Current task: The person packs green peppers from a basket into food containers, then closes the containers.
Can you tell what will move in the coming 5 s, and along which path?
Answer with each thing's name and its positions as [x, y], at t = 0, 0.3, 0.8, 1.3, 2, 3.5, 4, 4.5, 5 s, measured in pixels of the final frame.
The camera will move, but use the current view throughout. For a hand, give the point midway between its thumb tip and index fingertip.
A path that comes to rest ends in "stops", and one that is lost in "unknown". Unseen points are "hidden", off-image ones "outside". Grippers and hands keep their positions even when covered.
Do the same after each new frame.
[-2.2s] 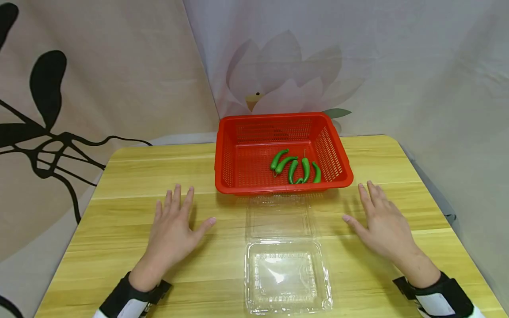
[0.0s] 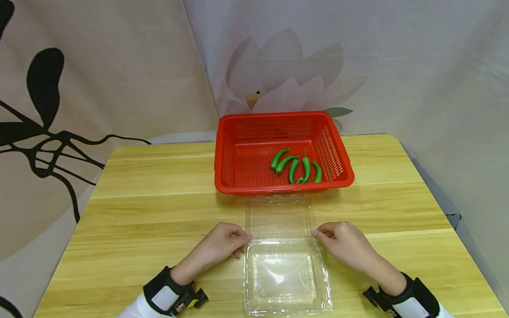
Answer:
clear plastic clamshell container: [283, 252] [283, 253] [283, 260] [282, 263] [279, 257] [264, 238] [261, 236] stops
left hand: [247, 242] [247, 245] [245, 255] [245, 259] [242, 253] [232, 233] [229, 232] stops
right hand: [310, 237] [310, 238] [311, 244] [310, 247] [307, 242] [289, 217] [290, 214] [308, 185] [314, 150]

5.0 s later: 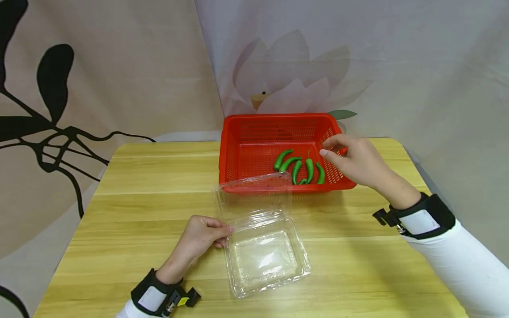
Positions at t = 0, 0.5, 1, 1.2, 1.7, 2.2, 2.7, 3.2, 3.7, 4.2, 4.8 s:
green pepper: [322, 173] [322, 173] [322, 173] [322, 173] [318, 180] [315, 180] [312, 168] [314, 161] [312, 155] [314, 158] [308, 169]
right hand: [319, 152] [317, 155] [317, 172] [314, 177] [313, 178] [311, 179] [315, 173] [314, 167] [308, 162] [309, 162] [300, 174]

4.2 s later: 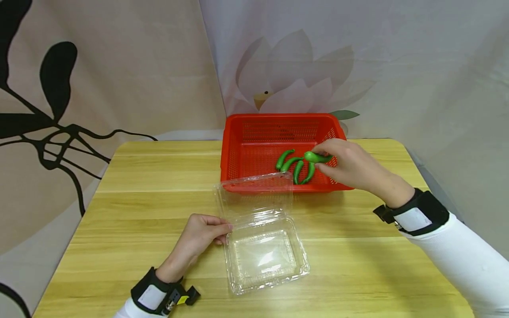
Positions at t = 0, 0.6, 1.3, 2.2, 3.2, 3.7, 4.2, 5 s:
green pepper: [318, 158] [312, 169] [281, 209] [260, 245] [257, 247] [267, 246] stops
right hand: [312, 163] [303, 174] [276, 213] [259, 250] [257, 251] [258, 231] [275, 173] [275, 164]

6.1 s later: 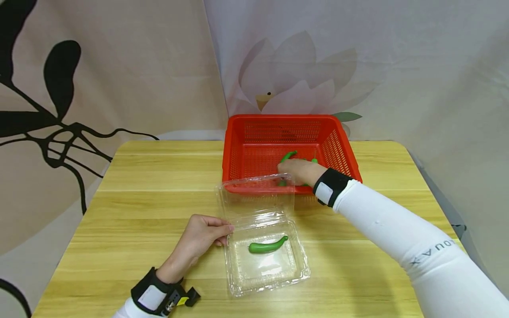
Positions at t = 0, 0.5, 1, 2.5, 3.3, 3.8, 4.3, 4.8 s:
green pepper: [283, 183] [285, 169] [289, 156] [295, 179] [265, 239] [260, 252] stops
right hand: [282, 182] [287, 179] [285, 162] [282, 184] [260, 243] [260, 256] [261, 259] [259, 254]

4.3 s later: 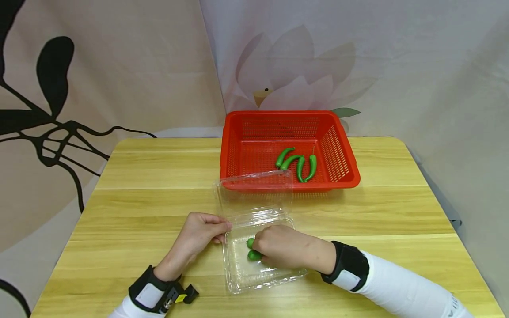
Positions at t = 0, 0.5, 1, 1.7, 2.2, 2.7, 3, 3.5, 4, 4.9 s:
green pepper: [256, 255] [256, 252] [266, 247] stops
right hand: [259, 257] [257, 252] [256, 246] [262, 201] [273, 171] [286, 145] [294, 139] [303, 155] [305, 159] [308, 159]

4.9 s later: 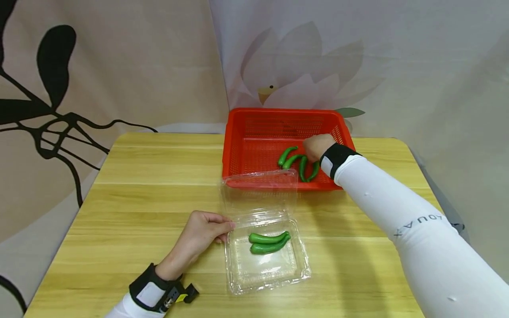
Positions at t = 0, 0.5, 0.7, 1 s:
green pepper with thin stem: [316, 170] [316, 162] [318, 158] [322, 156]
right hand: [311, 158] [306, 158] [303, 154] [304, 149]

